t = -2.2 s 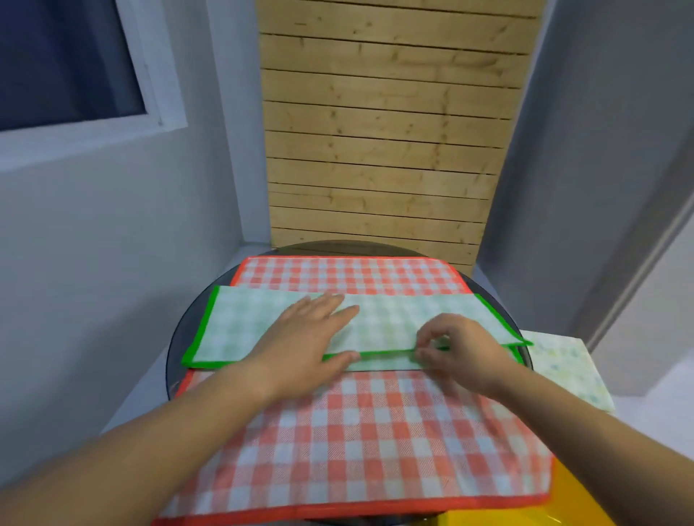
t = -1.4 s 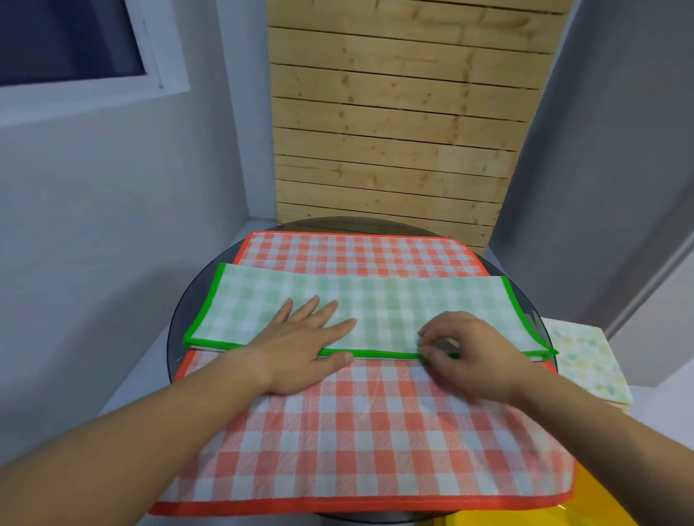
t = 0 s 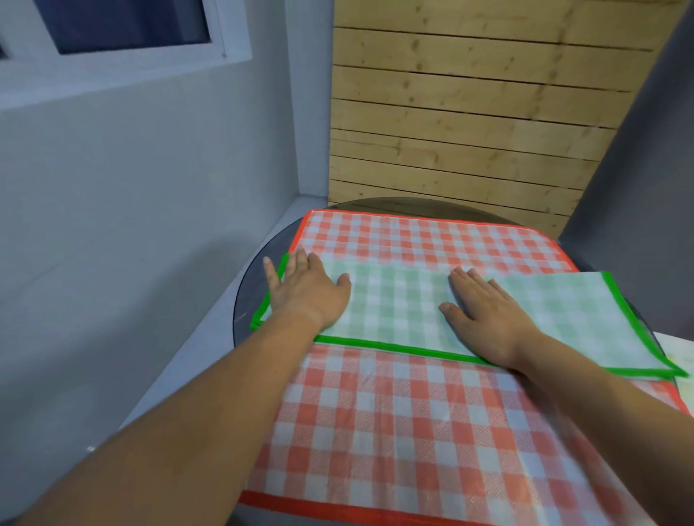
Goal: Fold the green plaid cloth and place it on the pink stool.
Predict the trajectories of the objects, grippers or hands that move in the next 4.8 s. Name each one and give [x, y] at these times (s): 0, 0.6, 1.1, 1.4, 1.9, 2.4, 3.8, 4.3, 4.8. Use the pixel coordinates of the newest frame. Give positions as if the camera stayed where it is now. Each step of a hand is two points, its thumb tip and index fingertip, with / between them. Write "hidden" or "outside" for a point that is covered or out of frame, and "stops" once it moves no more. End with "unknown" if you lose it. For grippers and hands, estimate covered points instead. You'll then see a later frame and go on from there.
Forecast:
green plaid cloth: [434, 312] [434, 312] [434, 312] [437, 311] [440, 314] [442, 365] [448, 370] [453, 352] [480, 322]
left hand: [340, 273]/[307, 251] [430, 299]/[418, 265] [430, 300]/[412, 265] [400, 273]/[399, 259] [399, 277]/[380, 271] [380, 351]/[370, 305] [445, 431]/[442, 382] [371, 300]/[416, 352] [407, 334]/[402, 330]
right hand: [442, 301]/[451, 270] [451, 301]/[458, 269] [532, 297]/[551, 284] [509, 303]/[521, 315] [492, 347]/[486, 346] [490, 428]/[475, 402] outside/[493, 515] [517, 443]/[508, 447] [569, 251]/[538, 269]

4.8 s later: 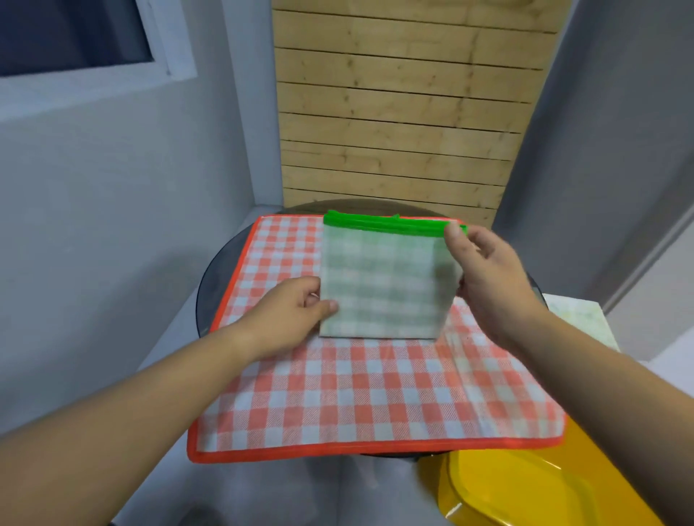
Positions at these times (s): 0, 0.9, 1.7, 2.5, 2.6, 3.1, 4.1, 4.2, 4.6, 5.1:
green plaid cloth: [387, 280] [379, 286] [378, 291] [377, 290] [378, 289] [375, 287] [388, 265] [385, 265] [380, 283] [377, 285]
left hand: [343, 303]/[342, 303] [376, 334]/[359, 314] [348, 339]/[351, 298] [359, 360]/[356, 308] [359, 359]/[356, 308] [364, 368]/[362, 300] [346, 282]/[351, 276] [346, 285]/[346, 274] [350, 298]/[338, 282] [374, 306]/[339, 292]
right hand: [441, 223]/[432, 241] [384, 342]/[405, 315] [415, 343]/[418, 312] [414, 362]/[409, 335] [415, 358]/[411, 342] [432, 316]/[418, 315] [426, 295]/[425, 273] [426, 297]/[429, 267] [419, 305]/[414, 283] [390, 308]/[410, 297]

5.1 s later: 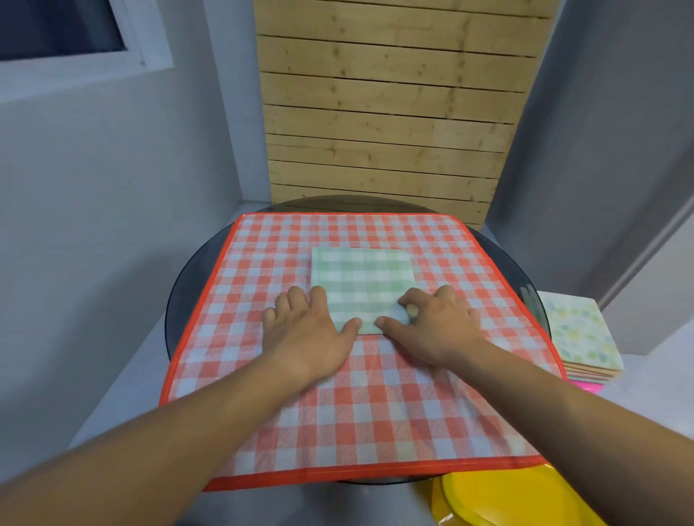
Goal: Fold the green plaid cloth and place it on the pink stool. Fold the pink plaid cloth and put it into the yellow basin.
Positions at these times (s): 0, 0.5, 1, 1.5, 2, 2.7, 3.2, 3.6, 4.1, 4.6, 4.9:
green plaid cloth: [363, 289] [363, 289] [363, 291] [364, 289] [374, 280] [674, 311] [607, 315] [574, 322] [579, 324] [576, 319] [576, 319]
left hand: [358, 312]/[322, 296] [357, 312]/[327, 279] [328, 318]/[321, 284] [330, 294]/[316, 278] [339, 297]/[335, 272] [625, 335]/[640, 300] [580, 328]/[585, 316] [560, 332]/[548, 319] [581, 323]/[547, 310] [609, 287]/[591, 279] [439, 392]/[446, 384]
right hand: [376, 313]/[399, 300] [372, 310]/[402, 298] [405, 317]/[426, 284] [408, 287]/[425, 283] [417, 280]/[429, 256] outside [655, 329]/[651, 320] [614, 332]/[611, 325] [623, 331]/[636, 329] [658, 315]/[652, 305] [514, 381]/[494, 357]

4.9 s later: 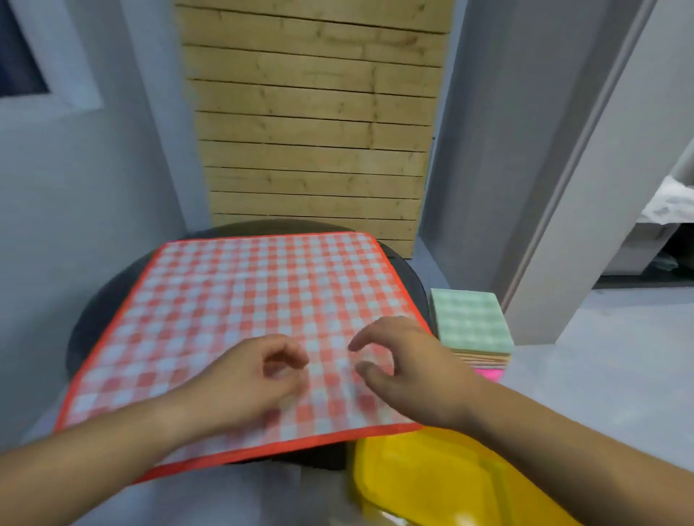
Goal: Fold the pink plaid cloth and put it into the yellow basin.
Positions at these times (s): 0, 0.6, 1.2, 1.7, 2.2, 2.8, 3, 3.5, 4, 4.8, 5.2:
pink plaid cloth: [260, 325] [283, 324] [281, 318] [276, 292] [288, 301] [294, 307] [291, 309] [289, 319] [287, 315] [285, 300] [276, 309]
left hand: [305, 377]/[311, 368] [238, 473]/[246, 436] [235, 439]/[229, 435] [214, 308]/[207, 313] [229, 253]/[227, 262] [250, 270]/[250, 276] [249, 270]/[253, 270] [248, 269]/[253, 270] [251, 269]/[249, 261] [246, 292]/[238, 288] [250, 334]/[258, 296]
right hand: [354, 356]/[346, 341] [265, 466]/[277, 434] [276, 430]/[283, 426] [290, 296]/[293, 300] [301, 243]/[307, 248] [305, 272]/[313, 272] [299, 256]/[310, 259] [282, 229]/[298, 228] [280, 225]/[293, 229] [274, 253]/[281, 255] [289, 328]/[290, 330]

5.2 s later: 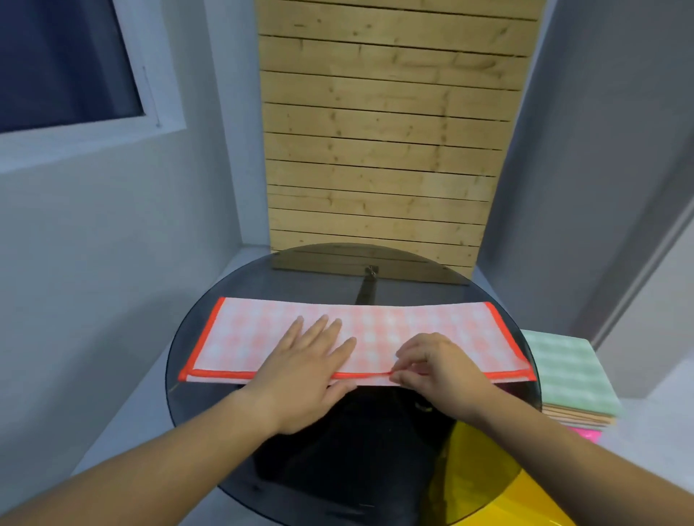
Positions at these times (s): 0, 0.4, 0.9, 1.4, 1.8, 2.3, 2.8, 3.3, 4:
pink plaid cloth: [358, 342] [363, 345] [360, 365] [360, 365] [360, 365] [360, 365] [360, 365] [360, 365] [367, 375]
left hand: [356, 378]/[357, 333] [349, 382]/[352, 344] [354, 400]/[355, 359] [354, 338]/[364, 309] [320, 339]/[301, 310] [287, 331]/[277, 300] [359, 354]/[357, 320] [357, 352]/[354, 319] [371, 434]/[371, 370]
right hand: [391, 372]/[390, 374] [397, 380]/[392, 381] [369, 345]/[366, 319] [364, 350]/[367, 318] [361, 351]/[366, 319] [362, 350]/[366, 319] [410, 338]/[420, 315] [445, 328]/[476, 313] [400, 368]/[398, 340]

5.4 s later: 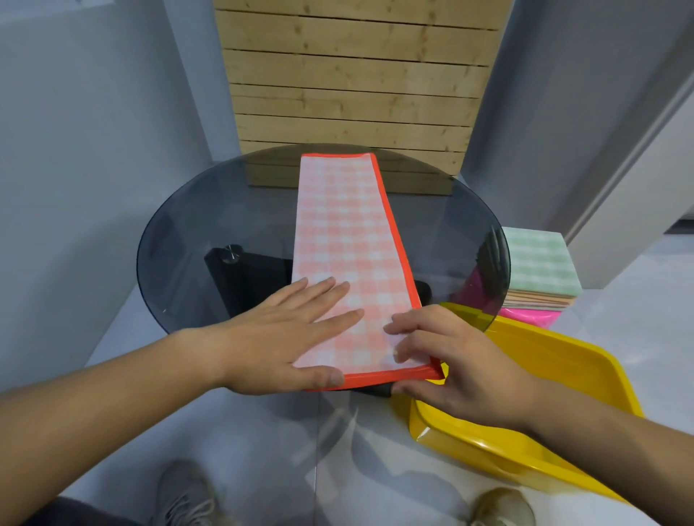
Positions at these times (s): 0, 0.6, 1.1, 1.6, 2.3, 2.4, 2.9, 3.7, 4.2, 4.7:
pink plaid cloth: [349, 260] [342, 223] [342, 219] [347, 235] [349, 234] [350, 233] [349, 231] [349, 225] [356, 225] [359, 231]
left hand: [344, 373]/[363, 304] [302, 311]/[319, 263] [305, 238]/[296, 253] [318, 257]/[301, 220] [327, 271]/[316, 239] [319, 271]/[314, 239] [323, 284]/[330, 245] [329, 317]/[326, 243] [313, 252]/[315, 224] [324, 230]/[303, 209]
right hand: [394, 386]/[399, 360] [390, 230]/[391, 237] [380, 237]/[402, 208] [369, 265]/[383, 260] [379, 273]/[400, 263] [390, 273]/[404, 263] [385, 284]/[389, 267] [393, 262]/[385, 261] [400, 180]/[397, 202] [399, 232]/[417, 204]

